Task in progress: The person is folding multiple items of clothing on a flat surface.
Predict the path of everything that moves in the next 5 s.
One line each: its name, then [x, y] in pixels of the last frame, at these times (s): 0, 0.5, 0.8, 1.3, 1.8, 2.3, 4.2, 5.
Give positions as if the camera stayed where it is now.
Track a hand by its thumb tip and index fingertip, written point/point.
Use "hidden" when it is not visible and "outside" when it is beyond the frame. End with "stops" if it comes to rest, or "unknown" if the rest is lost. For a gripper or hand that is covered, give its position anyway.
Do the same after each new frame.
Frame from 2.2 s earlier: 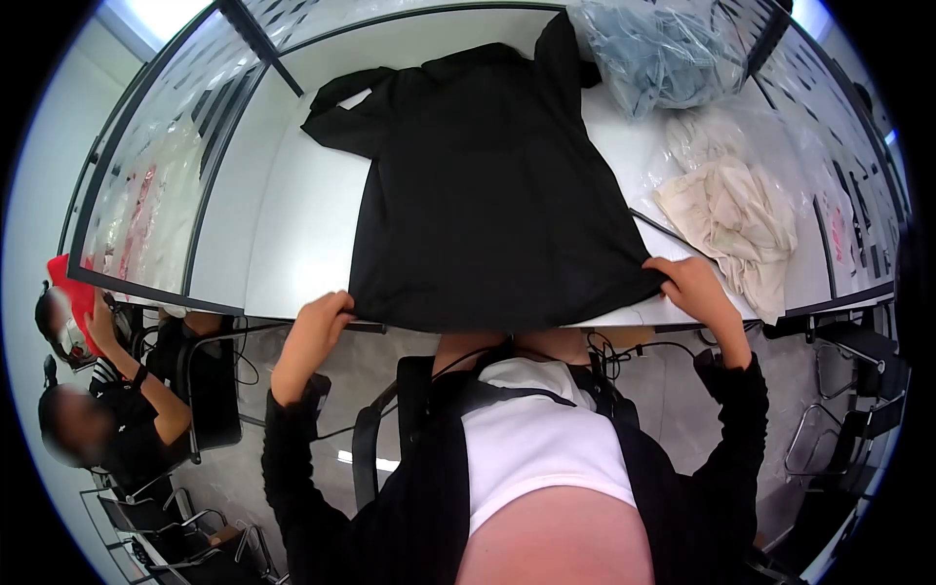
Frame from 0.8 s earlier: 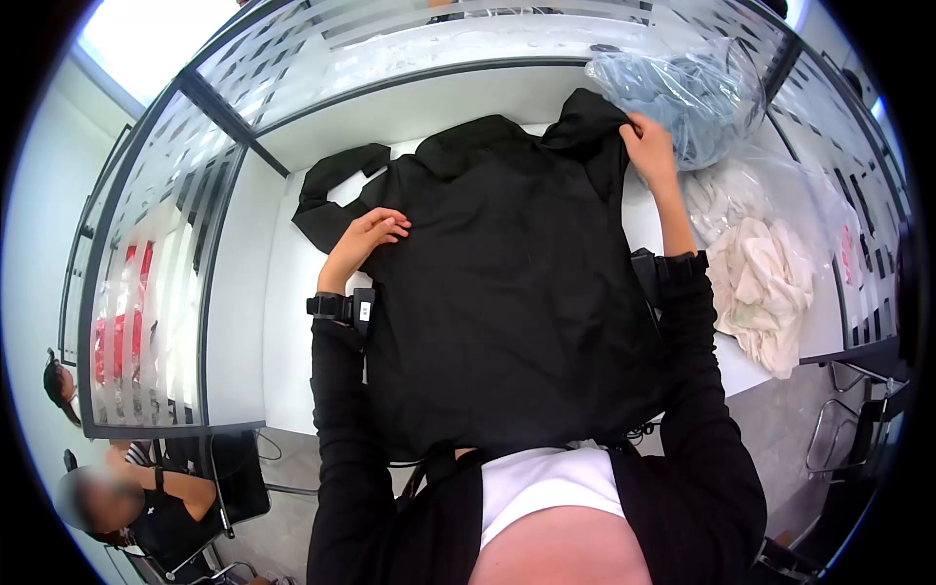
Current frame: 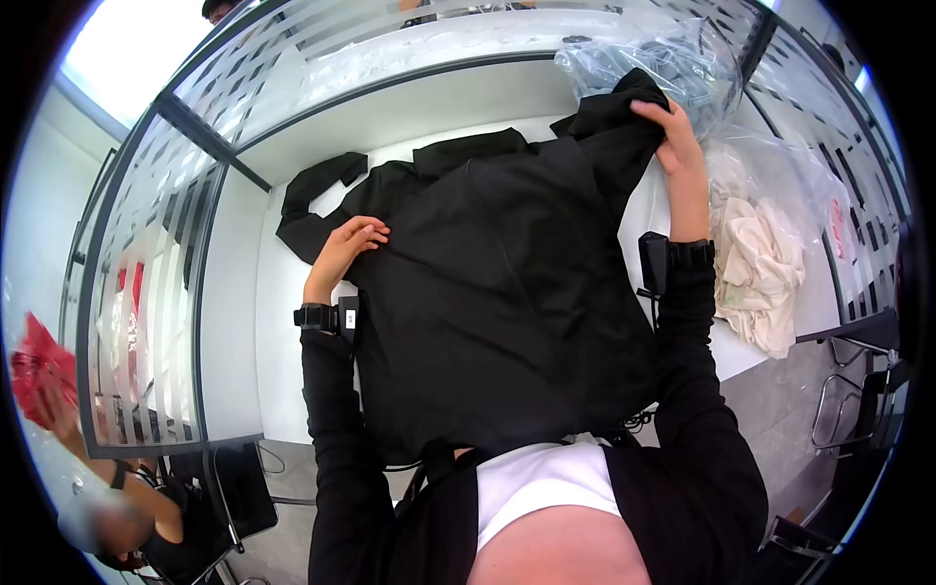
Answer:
black long-sleeved shirt: [497, 285] [505, 300] [505, 302] [504, 298] [501, 308] [501, 308] [500, 284] [517, 291]
red garment in clear plastic bag: [44, 373] [44, 373] [44, 373] [44, 373] [44, 373] [543, 129] [772, 149] [772, 149]
right hand: [638, 101]/[635, 85] [676, 111]/[678, 92] [708, 110]/[701, 102] [774, 147]/[765, 135] [696, 113]/[722, 90] [554, 113]/[616, 52] [674, 185]/[681, 162] [719, 157]/[719, 155]

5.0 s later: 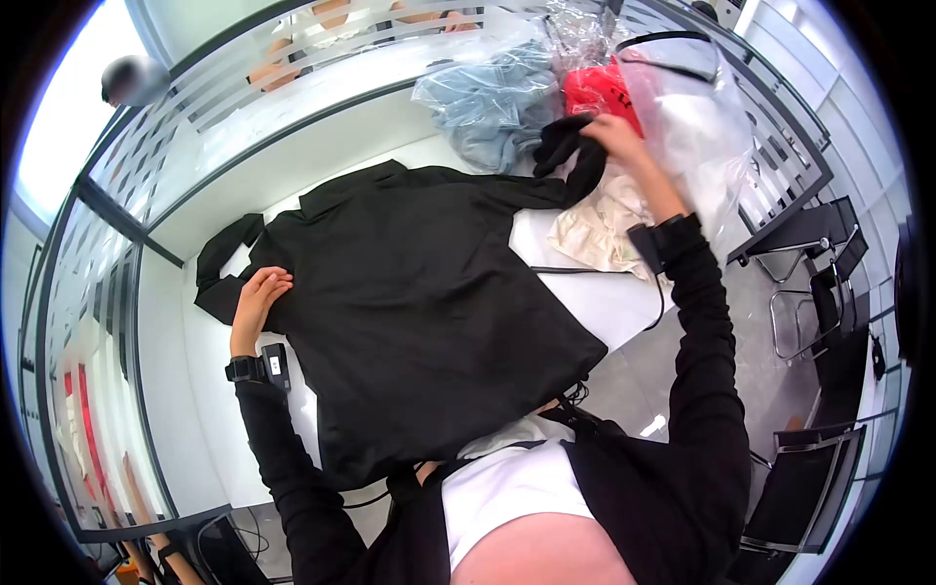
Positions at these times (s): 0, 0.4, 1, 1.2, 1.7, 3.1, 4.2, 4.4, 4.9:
black long-sleeved shirt: [424, 307] [421, 307] [406, 307] [403, 305] [421, 328] [401, 304] [407, 307] [405, 304] [394, 289]
right hand: [580, 129]/[581, 128] [504, 211]/[502, 183] [485, 110]/[492, 88] [480, 82]/[484, 68] [378, 303]/[331, 289] [463, 228]/[448, 203] [479, 197]/[463, 196] [462, 165]/[457, 150] [419, 148]/[412, 132]

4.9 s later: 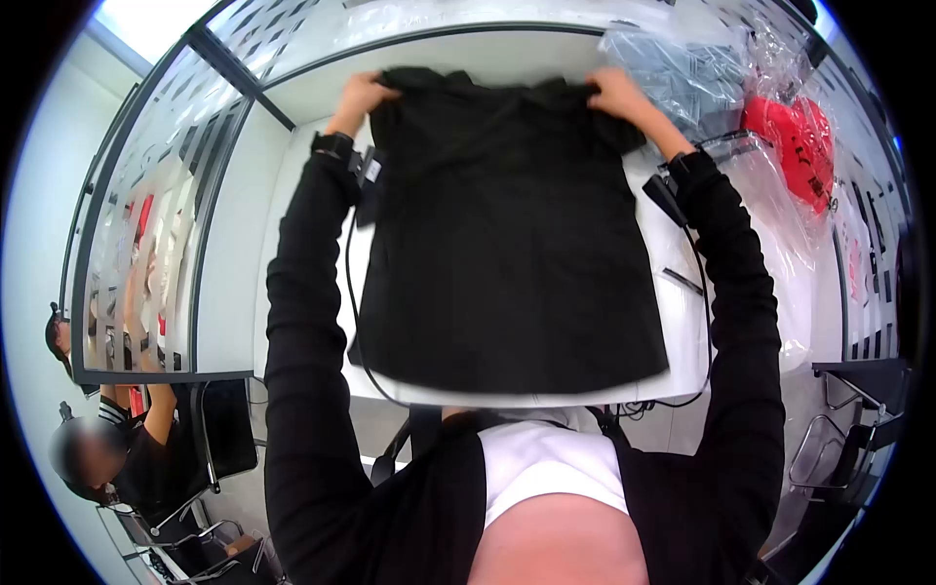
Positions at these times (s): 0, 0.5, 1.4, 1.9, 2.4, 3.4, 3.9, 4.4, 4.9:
black long-sleeved shirt: [507, 227] [475, 179] [569, 172] [595, 192] [49, 142] hidden hidden hidden hidden
clear bag with black zip strip: [763, 241] [763, 241] [763, 241] [763, 241] [763, 241] [727, 276] [620, 278] [604, 226] [740, 179]
white T-shirt with cartoon print: [775, 263] [775, 263] [775, 263] [775, 263] [775, 263] [728, 306] [667, 312] [595, 212] [420, 215]
left hand: [397, 95]/[389, 88] [355, 191]/[336, 174] [571, 78]/[549, 76] [553, 208]/[588, 189] [240, 63]/[215, 53] [654, 132]/[664, 120] [592, 321]/[621, 238] [482, 158]/[488, 127] [435, 261]/[469, 249]
right hand: [588, 100]/[585, 80] [614, 215]/[597, 184] [621, 203]/[634, 192] [652, 308]/[652, 307] [634, 325]/[634, 321] [769, 307]/[781, 283] [671, 226]/[666, 201] [710, 235]/[718, 235] [829, 217]/[846, 200]

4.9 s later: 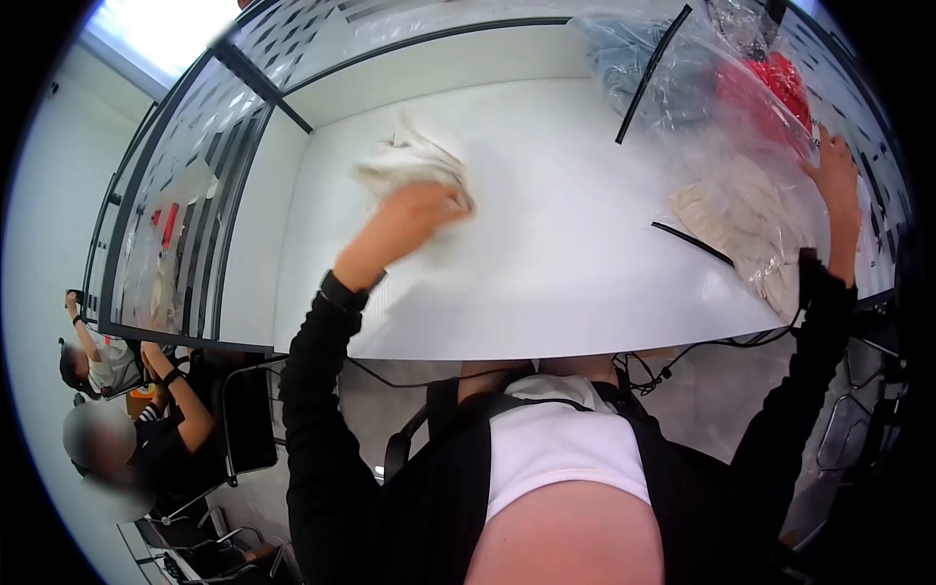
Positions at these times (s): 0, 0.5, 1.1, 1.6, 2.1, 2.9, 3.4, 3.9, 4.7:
clear bag with black zip strip: [717, 132] [696, 160] stops
white T-shirt with cartoon print: [417, 173] [460, 206] [480, 202] [489, 197] [483, 226] [450, 173] [461, 169] [466, 167] [503, 223]
left hand: [436, 222]/[464, 207] [425, 227]/[414, 183] [320, 208]/[328, 193] [431, 317]/[424, 289] [346, 271]/[346, 252] [117, 57]/[123, 32] unknown
right hand: [808, 149]/[821, 128] [535, 187]/[545, 142] [623, 93]/[608, 72] [577, 264]/[564, 236] [594, 186]/[599, 177] unknown

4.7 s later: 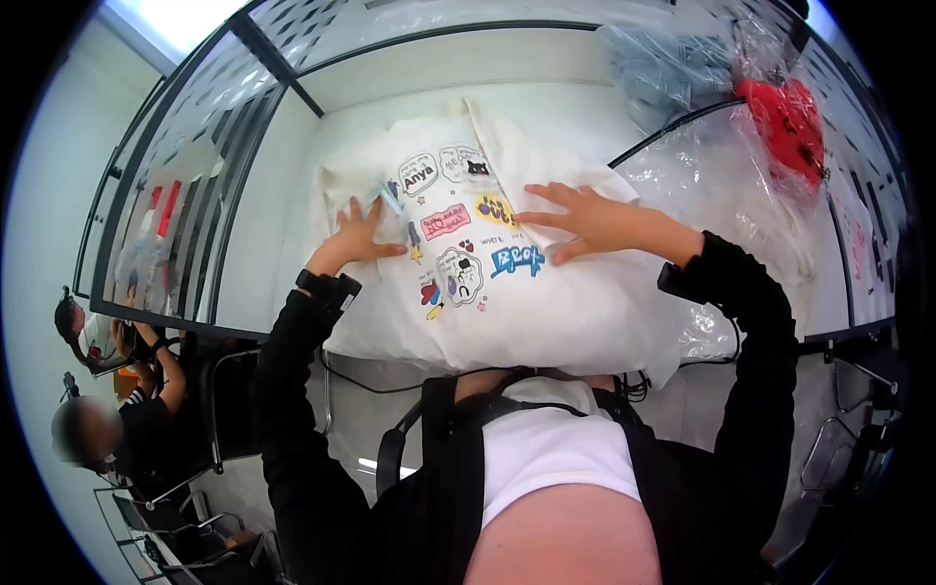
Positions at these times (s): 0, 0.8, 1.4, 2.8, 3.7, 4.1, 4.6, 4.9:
white T-shirt with cartoon print: [490, 256] [464, 292] [419, 278] [433, 284] [430, 274] [442, 257] stops
left hand: [402, 257]/[374, 200] [395, 221]/[389, 185] [303, 322]/[304, 271] [315, 410]/[276, 353] [280, 361]/[278, 348] [290, 335]/[296, 324] [294, 328]/[301, 322] [293, 328]/[299, 321]
right hand: [558, 263]/[526, 220] [532, 221]/[519, 181] [593, 307]/[586, 271] [620, 406]/[636, 330] [641, 370]/[637, 333] [631, 357]/[625, 327] [626, 352]/[615, 322] [624, 353]/[614, 322]

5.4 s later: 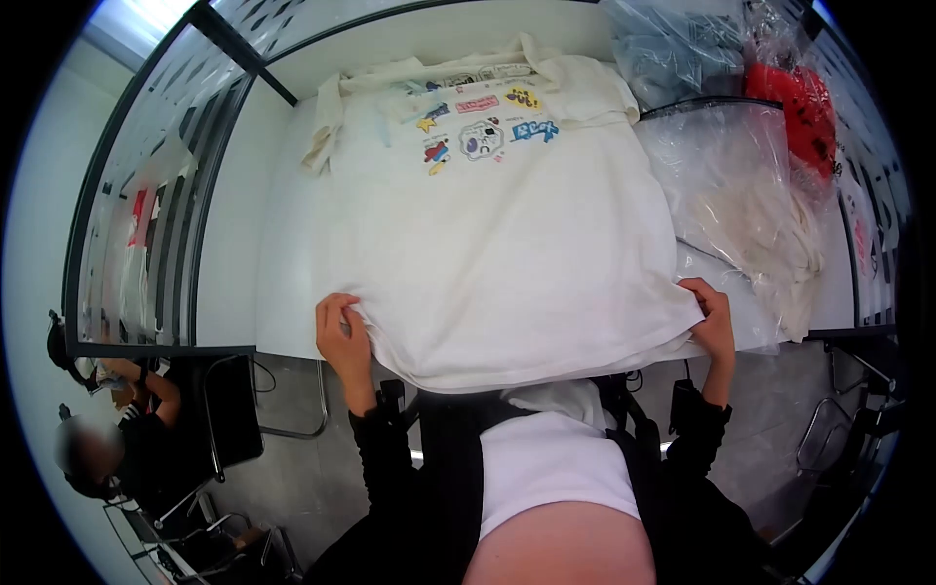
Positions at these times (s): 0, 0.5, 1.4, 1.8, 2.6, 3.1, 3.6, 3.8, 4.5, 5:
white T-shirt with cartoon print: [497, 219] [483, 215] [487, 217] [477, 222] [487, 210] [479, 205] stops
left hand: [348, 310]/[353, 301] [354, 338]/[351, 311] [340, 318]/[339, 307] [276, 338]/[276, 329] [350, 179]/[349, 160] [330, 135]/[324, 117] [294, 108]/[292, 109] [296, 114]/[298, 117] [293, 103]/[291, 86] [289, 90]/[281, 91]
right hand: [680, 308]/[679, 288] [691, 292]/[690, 282] [697, 284]/[697, 269] [719, 295]/[722, 271] [612, 109]/[615, 91] [543, 108]/[543, 90] [556, 109]/[560, 87] [579, 85]/[573, 79] [596, 79]/[611, 65] [595, 82]/[597, 76]

